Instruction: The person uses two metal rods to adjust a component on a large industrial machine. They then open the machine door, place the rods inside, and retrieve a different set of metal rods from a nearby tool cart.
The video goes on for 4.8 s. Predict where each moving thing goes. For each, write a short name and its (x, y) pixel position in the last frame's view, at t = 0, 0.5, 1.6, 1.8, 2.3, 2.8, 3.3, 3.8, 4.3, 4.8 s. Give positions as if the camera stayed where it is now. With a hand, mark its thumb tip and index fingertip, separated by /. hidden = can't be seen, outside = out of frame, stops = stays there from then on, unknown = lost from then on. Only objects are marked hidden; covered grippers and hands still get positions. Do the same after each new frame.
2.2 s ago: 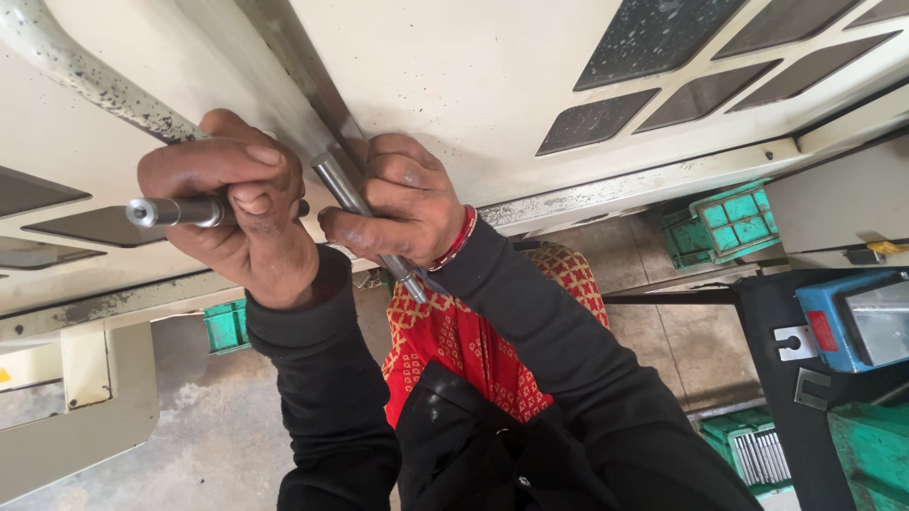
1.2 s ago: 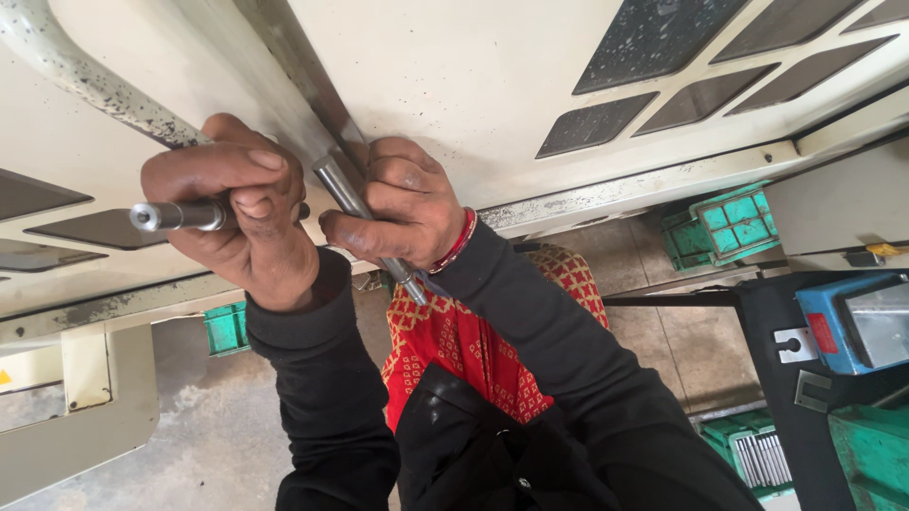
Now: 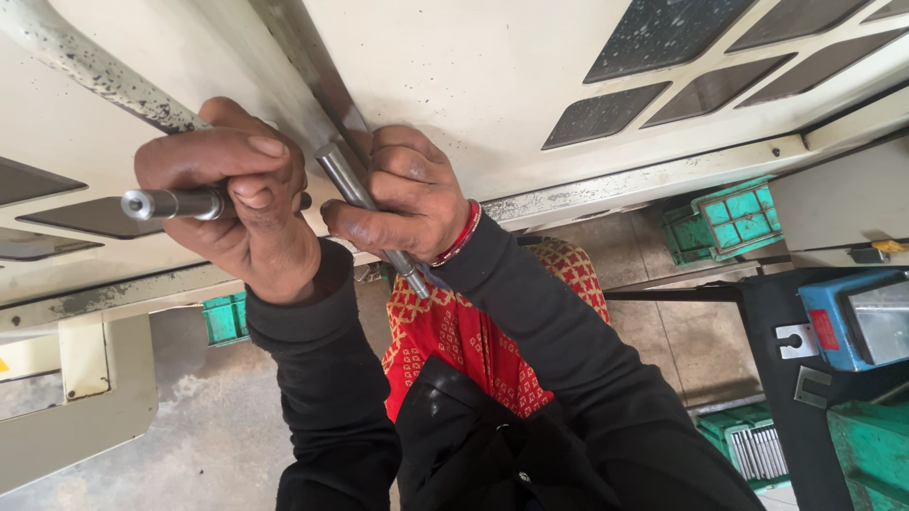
stepped steel shaft with bored tip: (207, 203) (207, 203) (212, 199) (213, 200) (218, 197) (205, 202) (167, 207) (162, 206) stops
cream sliding machine door with handle: (84, 124) (84, 124) (84, 124) (84, 124) (80, 121) (78, 122) (39, 125) (34, 127) stops
left hand: (255, 181)/(251, 151) (257, 185)/(251, 150) (257, 188)/(255, 149) (257, 191)/(254, 149) (261, 191)/(260, 148) (251, 190)/(248, 157) (210, 189)/(205, 152) (199, 185)/(199, 149) stops
right hand: (331, 218)/(325, 217) (328, 220)/(326, 218) (329, 205)/(323, 214) (327, 211)/(325, 215) (330, 210)/(324, 213) (340, 215)/(332, 212) (337, 200)/(336, 209) stops

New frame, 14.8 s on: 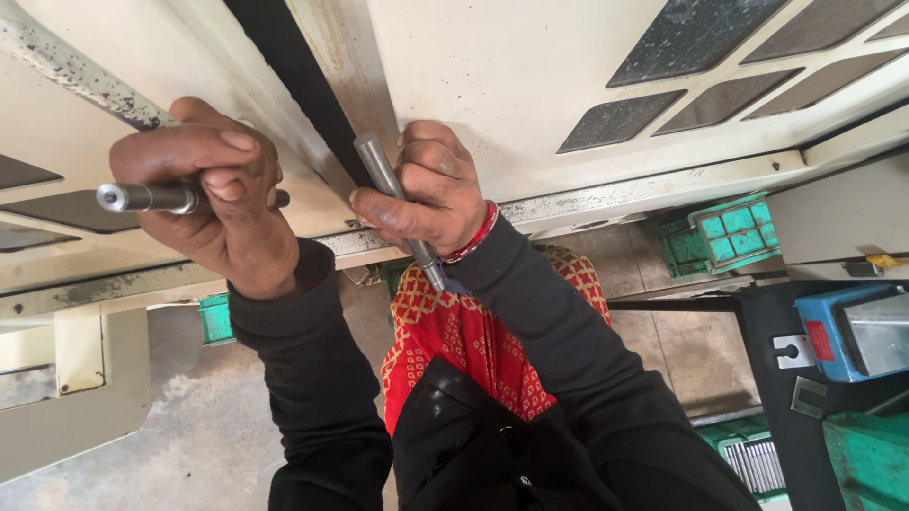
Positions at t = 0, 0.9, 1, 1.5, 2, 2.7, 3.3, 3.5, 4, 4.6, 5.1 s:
stepped steel shaft with bored tip: (183, 197) (183, 198) (182, 196) (183, 198) (187, 200) (271, 193) (268, 186) (245, 181) (226, 188) (237, 203) (239, 192)
smooth steel shaft: (399, 213) (400, 212) (398, 211) (400, 211) (401, 214) (441, 211) (439, 222) (430, 222) (429, 225) (434, 230) (438, 223)
cream sliding machine door with handle: (64, 115) (71, 119) (73, 118) (72, 118) (66, 109) outside outside outside outside outside outside
blue-grey cloth rag: (454, 287) (455, 283) (455, 282) (456, 282) (455, 284) (432, 265) (415, 285) (434, 294) (453, 302) (433, 296) (433, 284)
left hand: (227, 175)/(219, 144) (229, 174)/(218, 142) (229, 178)/(216, 142) (228, 177)/(217, 144) (231, 176)/(225, 146) (308, 155)/(318, 146) (308, 151)/(311, 138) (290, 146)/(299, 132) (270, 159)/(276, 142) (275, 168)/(285, 150) (283, 161)/(289, 145)
right hand: (347, 200)/(357, 205) (350, 202)/(355, 205) (350, 199)/(352, 204) (350, 203)/(354, 203) (356, 202)/(357, 208) (397, 193)/(397, 191) (389, 205)/(387, 201) (387, 209)/(380, 206) (385, 213)/(378, 213) stops

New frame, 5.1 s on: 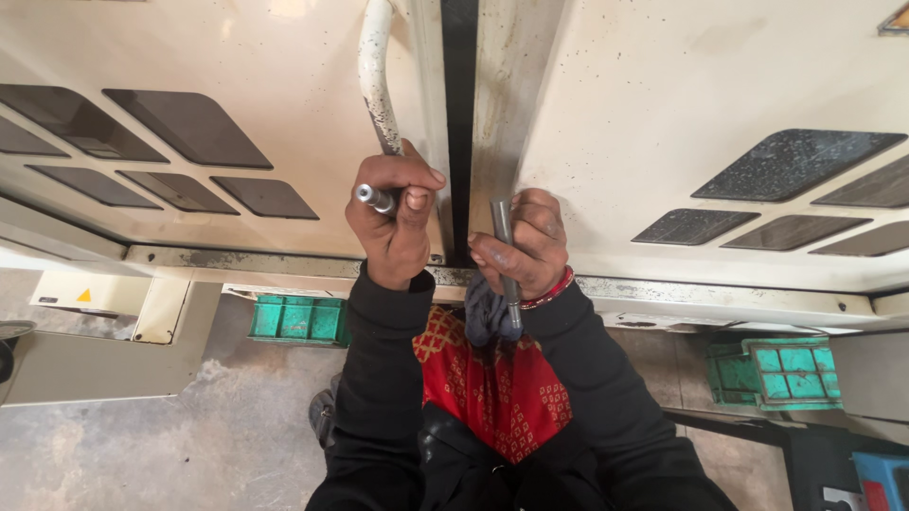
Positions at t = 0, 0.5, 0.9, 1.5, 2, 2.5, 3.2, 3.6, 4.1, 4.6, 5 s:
cream sliding machine door with handle: (234, 97) (236, 102) (242, 102) (247, 103) (254, 103) stops

